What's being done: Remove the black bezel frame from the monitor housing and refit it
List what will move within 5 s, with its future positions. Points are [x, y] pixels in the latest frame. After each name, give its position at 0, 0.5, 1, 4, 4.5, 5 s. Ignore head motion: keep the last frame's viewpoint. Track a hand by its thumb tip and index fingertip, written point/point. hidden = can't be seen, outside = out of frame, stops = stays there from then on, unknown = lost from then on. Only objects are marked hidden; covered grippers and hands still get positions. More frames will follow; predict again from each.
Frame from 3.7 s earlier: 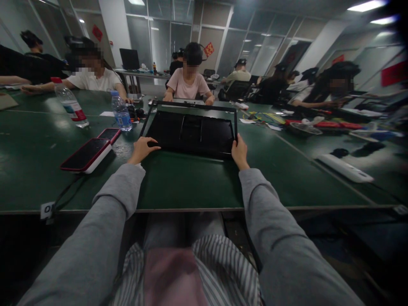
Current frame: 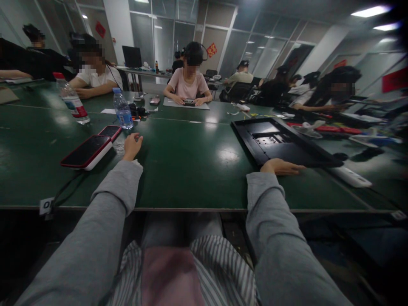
black bezel frame: [279, 141] [286, 120] [215, 112] [189, 139] [195, 119] [196, 115]
black monitor housing: [279, 143] [277, 143] [277, 143] hidden [251, 136] hidden
left hand: [153, 138]/[151, 135] [153, 138]/[151, 135] [156, 134]/[150, 129] [174, 150]/[170, 148] [173, 141]/[167, 141] [172, 141]/[167, 138]
right hand: [295, 164]/[317, 162] [283, 145]/[306, 132] [263, 137]/[274, 123] unknown

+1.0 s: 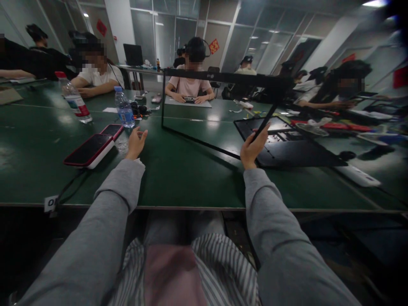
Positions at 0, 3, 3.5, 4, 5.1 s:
black bezel frame: [217, 110] [191, 138] [197, 117] [198, 113] [200, 125]
black monitor housing: [282, 142] hidden [254, 134] hidden [197, 132]
left hand: [158, 133]/[152, 128] [176, 149]/[171, 147] [175, 140]/[169, 140] [173, 140]/[169, 137] [178, 145]/[175, 143]

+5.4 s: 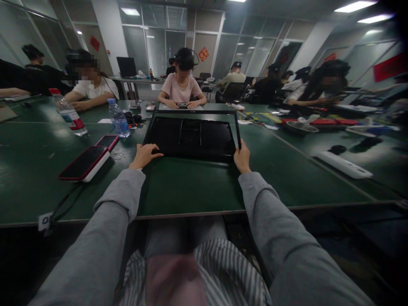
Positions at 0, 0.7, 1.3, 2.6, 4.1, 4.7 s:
black bezel frame: [193, 133] [190, 139] [188, 139] [187, 141] [264, 137] [279, 120]
black monitor housing: [191, 139] [191, 140] [188, 140] [187, 142] [264, 139] [272, 140]
left hand: [175, 154]/[171, 151] [167, 146]/[163, 146] [157, 146]/[156, 145] [154, 147]/[152, 146] [148, 143]/[148, 142] [149, 143]/[149, 143]
right hand: [249, 148]/[252, 139] [248, 151]/[248, 144] [246, 150]/[246, 144] [242, 148]/[245, 144] [286, 156]/[307, 154] [282, 147]/[306, 134]

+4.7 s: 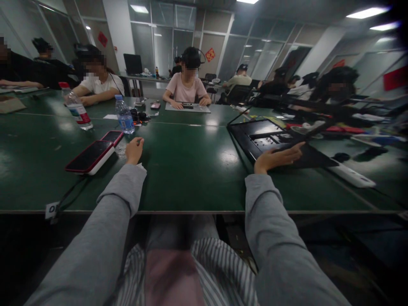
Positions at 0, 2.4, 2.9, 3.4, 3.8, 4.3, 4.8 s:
black bezel frame: [284, 124] [190, 143] [194, 130] [199, 122] [193, 131] [192, 134] [191, 138]
black monitor housing: [275, 144] [277, 146] [259, 140] [195, 138] [193, 137] stops
left hand: [154, 140]/[154, 140] [176, 157]/[171, 155] [172, 148]/[169, 146] [173, 147]/[168, 144] [172, 149]/[169, 145] [174, 148]/[169, 143] [160, 144]/[157, 142]
right hand: [285, 151]/[310, 140] [275, 148]/[284, 139] [273, 153]/[283, 141] [247, 145]/[249, 139] [248, 140]/[250, 141] [245, 148]/[245, 143] [246, 150]/[245, 145]

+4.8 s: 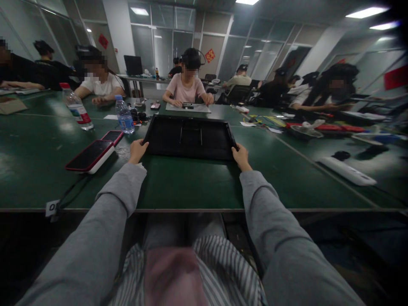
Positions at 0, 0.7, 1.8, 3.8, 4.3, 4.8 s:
black bezel frame: [191, 137] [190, 137] [190, 138] hidden [248, 109] [191, 120]
black monitor housing: [191, 138] [190, 138] [190, 139] hidden [278, 144] [278, 144]
left hand: [159, 144]/[157, 141] [157, 141]/[155, 141] [158, 144]/[155, 142] [156, 143]/[157, 142] [156, 143]/[155, 139] [155, 136]/[149, 131]

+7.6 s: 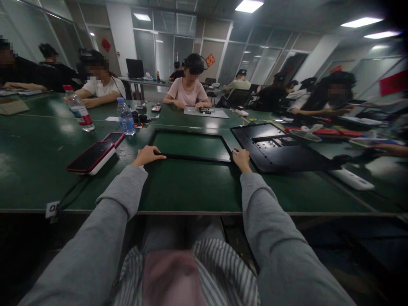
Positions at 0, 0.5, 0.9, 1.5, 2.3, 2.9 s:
black bezel frame: [191, 145] [194, 128] [195, 110] [192, 101] [197, 132] [194, 139]
black monitor housing: [278, 148] [278, 148] [248, 143] [213, 137] [203, 138] [194, 140]
left hand: [178, 157]/[171, 155] [174, 148]/[167, 148] [171, 142]/[164, 144] [170, 139]/[163, 141] [177, 149]/[171, 145] [170, 143]/[163, 138]
right hand: [248, 153]/[248, 149] [298, 168]/[323, 172] unknown

